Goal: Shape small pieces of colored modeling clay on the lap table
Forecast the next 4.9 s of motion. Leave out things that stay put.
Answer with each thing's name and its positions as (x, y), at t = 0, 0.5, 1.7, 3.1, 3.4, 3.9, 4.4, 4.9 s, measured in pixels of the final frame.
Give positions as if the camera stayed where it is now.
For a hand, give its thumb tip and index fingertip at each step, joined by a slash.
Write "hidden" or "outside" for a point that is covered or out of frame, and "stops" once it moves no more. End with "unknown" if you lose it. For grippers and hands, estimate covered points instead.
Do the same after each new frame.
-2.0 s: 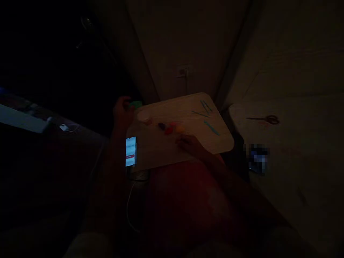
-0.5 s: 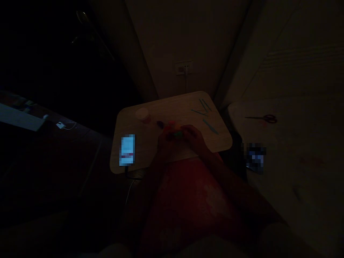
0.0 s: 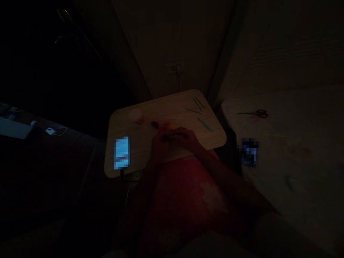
left hand: (173, 138)/(171, 136) (175, 137)/(173, 135) (172, 137)/(171, 137) (176, 136)/(177, 134) (174, 135)/(176, 135) (176, 138)/(178, 142) (174, 138)/(174, 133) (174, 137)/(172, 130)
right hand: (173, 137)/(171, 135) (173, 137)/(174, 134) (175, 137)/(174, 135) (176, 135)/(171, 134) (176, 136)/(173, 124) (175, 133)/(177, 133) (171, 131)/(174, 135) (170, 134)/(169, 137)

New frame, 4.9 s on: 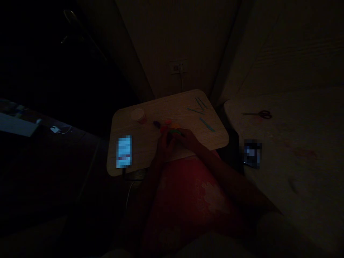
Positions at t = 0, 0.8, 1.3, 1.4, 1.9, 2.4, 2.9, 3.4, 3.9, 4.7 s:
left hand: (176, 137)/(174, 130) (173, 135)/(173, 140) (174, 136)/(174, 143) (173, 136)/(172, 145) (168, 134)/(172, 134) (174, 136)/(173, 134) (172, 135)/(174, 132) (171, 136)/(174, 134) (173, 136)/(174, 140) (175, 137)/(174, 144)
right hand: (172, 134)/(170, 136) (173, 135)/(171, 140) (172, 135)/(172, 140) (172, 135)/(173, 142) (171, 135)/(171, 139) (173, 135)/(170, 138) (171, 136)/(173, 141) (172, 136)/(173, 141) (171, 140)/(173, 145) (172, 134)/(177, 143)

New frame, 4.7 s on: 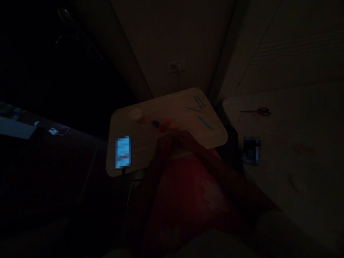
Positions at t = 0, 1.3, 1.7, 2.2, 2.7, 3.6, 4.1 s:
left hand: (173, 136)/(173, 144) (171, 134)/(166, 138) (170, 134)/(168, 139) (176, 139)/(174, 131) stops
right hand: (171, 133)/(176, 142) (172, 142)/(169, 142) (170, 136)/(171, 142) (171, 135)/(173, 142) (173, 136)/(170, 137) (175, 138)/(172, 142) (175, 135)/(170, 140)

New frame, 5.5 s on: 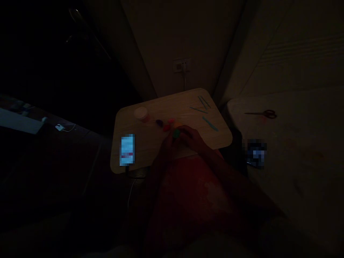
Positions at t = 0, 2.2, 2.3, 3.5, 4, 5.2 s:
left hand: (180, 137)/(178, 128) (175, 136)/(177, 141) (175, 135)/(176, 141) (180, 137)/(177, 141) (178, 134)/(177, 141) (178, 137)/(178, 136)
right hand: (179, 134)/(176, 130) (175, 137)/(176, 140) (177, 136)/(177, 141) (179, 136)/(175, 140) (176, 137)/(177, 141) (179, 135)/(178, 141)

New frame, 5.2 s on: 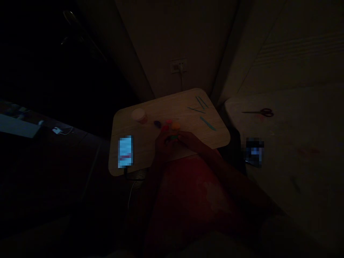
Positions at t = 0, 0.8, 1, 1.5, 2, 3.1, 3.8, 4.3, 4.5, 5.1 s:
left hand: (176, 137)/(176, 136) (173, 137)/(175, 136) (175, 137)/(177, 139) (173, 136)/(173, 143) (178, 138)/(174, 142) (178, 140)/(176, 133) (175, 138)/(176, 132) (176, 137)/(176, 138) (178, 139)/(176, 137) (178, 138)/(178, 135)

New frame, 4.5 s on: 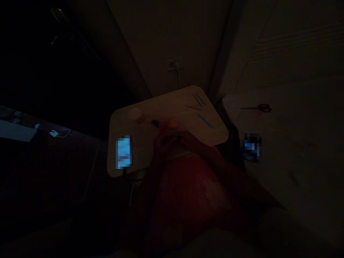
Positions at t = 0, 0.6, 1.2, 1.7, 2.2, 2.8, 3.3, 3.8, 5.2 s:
left hand: (176, 138)/(174, 135) (176, 136)/(176, 134) (181, 141)/(179, 130) (177, 138)/(177, 134) (172, 134)/(172, 141) (171, 134)/(175, 140) (176, 135)/(175, 140) (173, 135)/(172, 136) (178, 140)/(178, 126)
right hand: (175, 140)/(171, 141) (173, 135)/(174, 142) (175, 133)/(181, 142) (174, 134)/(177, 144) (173, 134)/(170, 132) (174, 136)/(173, 134) (174, 135)/(173, 137) (175, 133)/(175, 137) (174, 135)/(177, 142)

